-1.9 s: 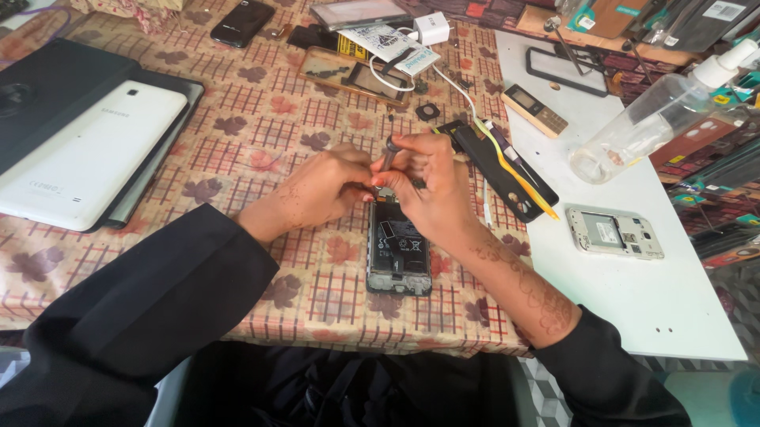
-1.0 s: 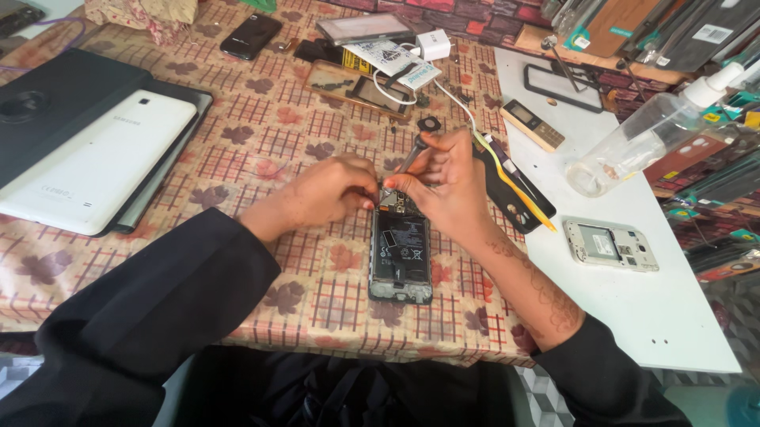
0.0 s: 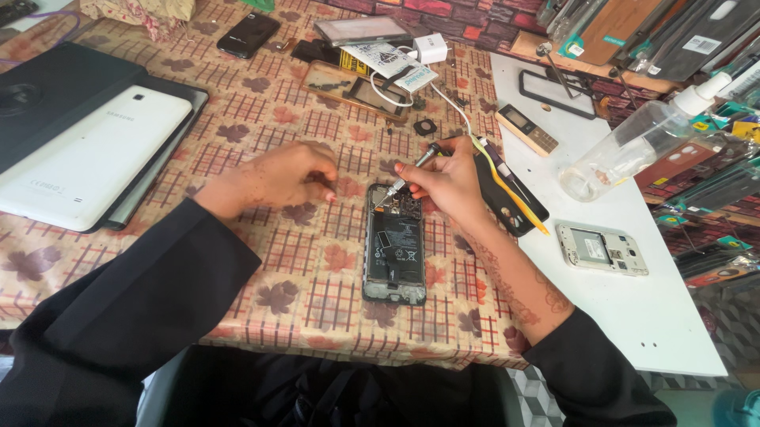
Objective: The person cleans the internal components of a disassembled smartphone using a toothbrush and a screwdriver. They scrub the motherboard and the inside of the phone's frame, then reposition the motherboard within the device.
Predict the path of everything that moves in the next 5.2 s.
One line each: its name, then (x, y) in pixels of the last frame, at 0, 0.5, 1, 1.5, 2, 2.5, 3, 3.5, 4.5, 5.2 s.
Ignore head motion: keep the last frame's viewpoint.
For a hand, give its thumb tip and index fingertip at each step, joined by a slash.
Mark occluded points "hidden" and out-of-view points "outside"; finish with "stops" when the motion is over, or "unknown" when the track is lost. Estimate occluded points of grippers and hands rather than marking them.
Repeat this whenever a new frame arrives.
silver precision screwdriver: (410, 174) (396, 176) (389, 180) (419, 160) (458, 160) stops
left hand: (331, 201)/(327, 185) (332, 206)/(334, 188) (333, 206)/(335, 188) (336, 209)/(337, 188) (342, 211)/(350, 187) (341, 214)/(347, 190) (341, 216)/(347, 192) (342, 219)/(352, 193) (342, 219)/(356, 194) (377, 228)/(396, 181)
right hand: (399, 165)/(436, 144) (398, 170)/(418, 150) (394, 172)/(414, 155) (428, 147)/(450, 134) (463, 143)/(480, 128) (460, 148)/(475, 131) stops

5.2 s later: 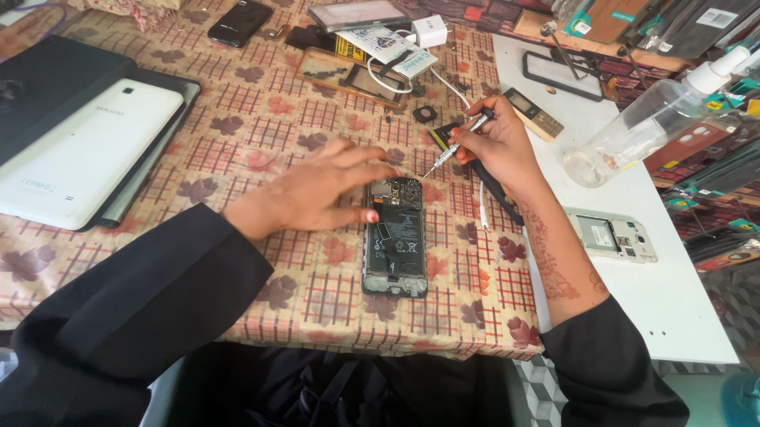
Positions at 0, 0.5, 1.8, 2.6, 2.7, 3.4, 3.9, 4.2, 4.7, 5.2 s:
left hand: (375, 218)/(394, 170) (380, 235)/(401, 193) (408, 201)/(412, 180) (408, 201)/(412, 176) (408, 201)/(411, 175) (408, 208)/(415, 181) stops

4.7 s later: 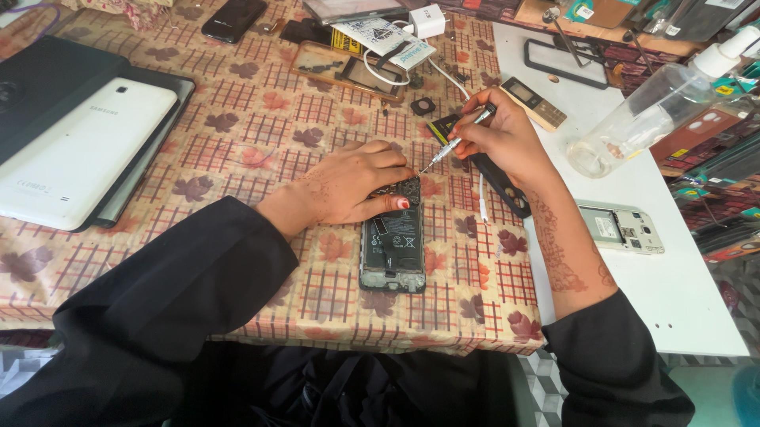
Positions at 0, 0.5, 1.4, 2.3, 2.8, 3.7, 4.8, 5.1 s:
silver precision screwdriver: (457, 140) (458, 139) (456, 139) (446, 137) (428, 141) (440, 139) stops
left hand: (399, 207)/(409, 176) (402, 208)/(410, 176) (402, 206)/(408, 178) (398, 205)/(405, 178) (391, 204)/(398, 180) (297, 170)/(301, 156) (336, 188)/(334, 174) (296, 183)/(299, 163)
right hand: (462, 128)/(467, 110) (461, 128)/(468, 110) (457, 127)/(467, 109) (441, 135)/(461, 98) (429, 145)/(444, 106) (438, 146)/(468, 107) (438, 136)/(464, 102) (433, 138)/(466, 103)

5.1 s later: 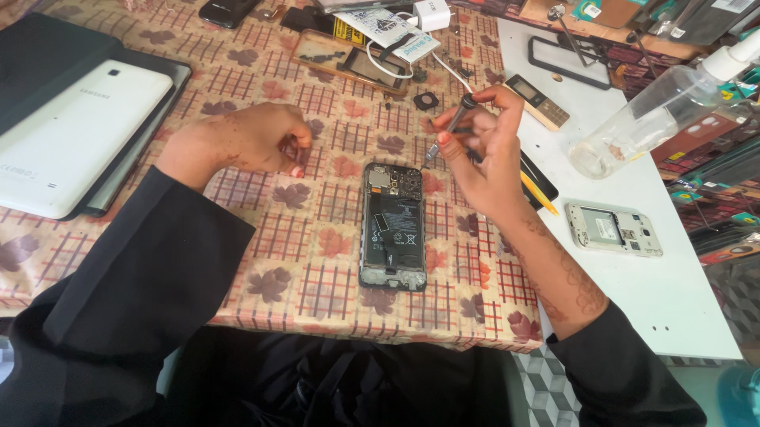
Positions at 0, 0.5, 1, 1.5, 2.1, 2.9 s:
left hand: (299, 175)/(302, 154) (297, 177)/(293, 154) (325, 190)/(320, 175) (338, 185)/(339, 166) (333, 180)/(342, 173) (343, 202)/(348, 182)

